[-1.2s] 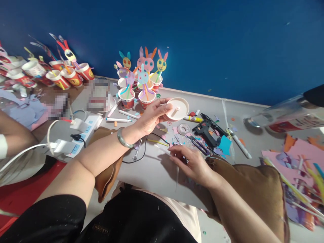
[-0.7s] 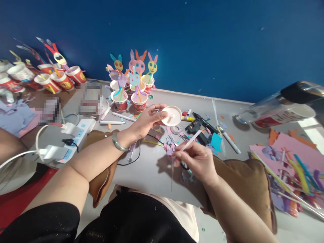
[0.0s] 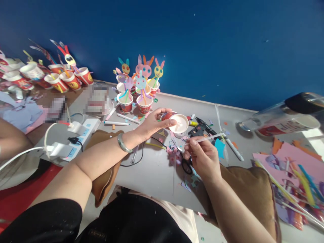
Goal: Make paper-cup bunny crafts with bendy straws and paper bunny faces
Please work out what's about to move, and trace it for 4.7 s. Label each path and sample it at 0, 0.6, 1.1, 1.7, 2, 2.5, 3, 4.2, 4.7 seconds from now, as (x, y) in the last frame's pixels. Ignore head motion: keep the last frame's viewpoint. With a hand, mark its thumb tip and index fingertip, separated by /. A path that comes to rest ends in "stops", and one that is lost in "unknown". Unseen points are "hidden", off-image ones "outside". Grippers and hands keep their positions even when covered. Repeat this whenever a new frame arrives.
red paper cup with green strips: (175, 123) (175, 124) (170, 126) (166, 129) (161, 121) stops
white straw: (206, 139) (206, 138) (206, 135) (203, 135) (199, 135) (180, 139) (175, 130) (178, 134) (177, 135)
black-handled scissors: (184, 160) (184, 160) (184, 160) (184, 160) (184, 160) (184, 158) (184, 157) (187, 145) (187, 145)
left hand: (178, 120)/(172, 111) (181, 130)/(175, 112) (179, 139)/(173, 115) (169, 142)/(170, 119) (176, 136)/(172, 119) (189, 145)/(180, 146) (180, 128)/(173, 132) (182, 132)/(179, 135) (186, 137)/(180, 139)
right hand: (191, 140)/(189, 142) (196, 138)/(194, 147) (200, 134)/(195, 145) (196, 134)/(193, 145) (191, 136)/(189, 146) (177, 147)/(183, 158) (190, 163)/(190, 160) (181, 149)/(186, 140) (179, 150)/(184, 141)

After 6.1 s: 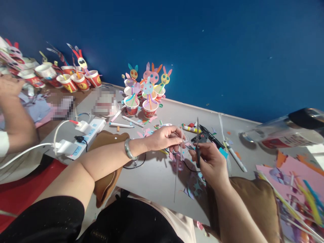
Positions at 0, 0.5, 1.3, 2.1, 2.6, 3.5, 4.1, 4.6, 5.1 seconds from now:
red paper cup with green strips: (167, 126) (167, 126) (167, 126) (169, 135) (170, 134) (180, 136) (182, 137) stops
white straw: (181, 144) (182, 148) (187, 154) (199, 157) (199, 158) (213, 169) (207, 168) (206, 166) (203, 162)
black-handled scissors: (198, 147) (194, 147) (192, 160) stops
left hand: (187, 142)/(182, 140) (190, 142)/(183, 142) (189, 138)/(184, 143) (171, 153)/(175, 123) (170, 147)/(173, 122) (186, 145)/(179, 124) (189, 150)/(181, 127) stops
right hand: (187, 151)/(194, 148) (194, 152)/(195, 148) (190, 151)/(194, 141) (193, 150)/(191, 148) (191, 151)/(188, 148) (198, 156)/(196, 151) (194, 156)/(193, 152) (195, 157)/(197, 155) (193, 154)/(193, 155)

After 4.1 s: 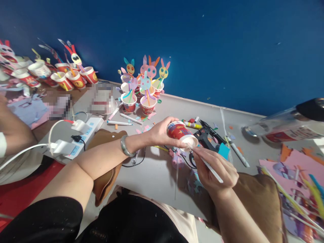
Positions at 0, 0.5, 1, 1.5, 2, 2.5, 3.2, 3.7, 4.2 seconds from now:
white straw: (208, 165) (206, 163) (203, 159) (202, 158) (198, 154) (194, 152) (191, 152) (191, 152) hidden
left hand: (189, 147)/(180, 123) (189, 147)/(179, 122) (190, 148)/(179, 122) (189, 148)/(180, 121) (188, 146)/(178, 119) (189, 150)/(180, 119) (189, 153)/(181, 120) (189, 153)/(182, 118) (184, 155)/(196, 126)
right hand: (194, 153)/(193, 149) (195, 153)/(197, 152) (193, 151)/(192, 152) (195, 153)/(195, 153) (195, 154)/(198, 153) (195, 152)/(192, 151) (191, 150)/(197, 152) (192, 149)/(200, 152) (189, 148)/(192, 134)

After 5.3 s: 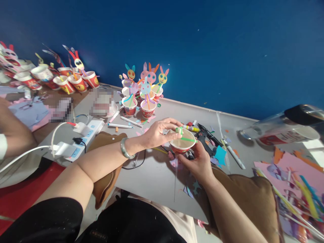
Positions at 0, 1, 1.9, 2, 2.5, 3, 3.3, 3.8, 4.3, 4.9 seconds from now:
red paper cup with green strips: (182, 143) (189, 137) (171, 120) (171, 119) (167, 112) (182, 137) (179, 137) (172, 139) (167, 146) (167, 146)
yellow and white glue pen: (191, 128) (191, 128) (191, 128) (191, 128) (191, 128) hidden hidden hidden (186, 126) (205, 124)
left hand: (182, 136)/(181, 136) (184, 147)/(183, 119) (172, 127)/(169, 107) (172, 126)/(169, 107) (169, 119)/(165, 100) (179, 145)/(186, 124) (181, 137)/(186, 129) (180, 127)/(179, 128) (177, 137)/(175, 139) (181, 136)/(169, 138)
right hand: (176, 151)/(182, 139) (177, 149)/(187, 139) (204, 139)/(207, 135) (206, 139)/(208, 135) (189, 145)/(190, 146) (179, 151)/(193, 125) (174, 145)/(181, 128) (179, 149)/(177, 128) (192, 129)/(190, 129) (198, 124)/(200, 121)

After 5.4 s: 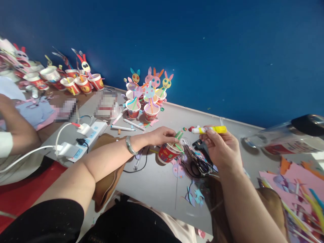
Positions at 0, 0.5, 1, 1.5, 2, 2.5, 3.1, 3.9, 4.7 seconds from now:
yellow and white glue pen: (211, 130) (202, 135) (187, 142) (184, 144) (187, 147) (189, 142) (192, 146) (207, 131) (189, 143)
right hand: (207, 128)/(204, 130) (195, 134)/(197, 134) (184, 141)/(182, 138) (183, 143)/(179, 140) (184, 144)/(183, 143) (185, 140)/(185, 139) (184, 142)/(187, 141) (205, 127)/(201, 132) (183, 143)/(183, 141)

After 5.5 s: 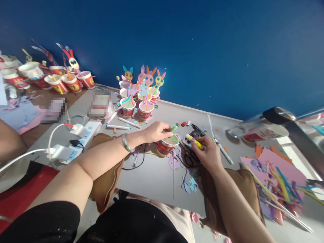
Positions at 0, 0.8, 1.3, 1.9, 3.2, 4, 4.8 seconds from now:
yellow and white glue pen: (195, 142) (197, 148) (197, 149) (229, 151) hidden hidden hidden
black hot glue gun: (197, 134) (197, 134) (197, 134) (197, 134) (192, 138) hidden (220, 125)
black marker pen: (198, 129) (198, 129) (198, 129) (198, 129) (198, 129) hidden (190, 134)
left hand: (173, 135)/(171, 137) (174, 143)/(172, 144) (174, 142)/(172, 144) (174, 142)/(172, 143) (175, 142)/(173, 144) (175, 139)/(170, 142) (175, 138)/(169, 140)
right hand: (191, 141)/(194, 141) (193, 147)/(200, 151) (193, 146)/(197, 149) (227, 152)/(234, 155) (193, 144)/(199, 138) unknown

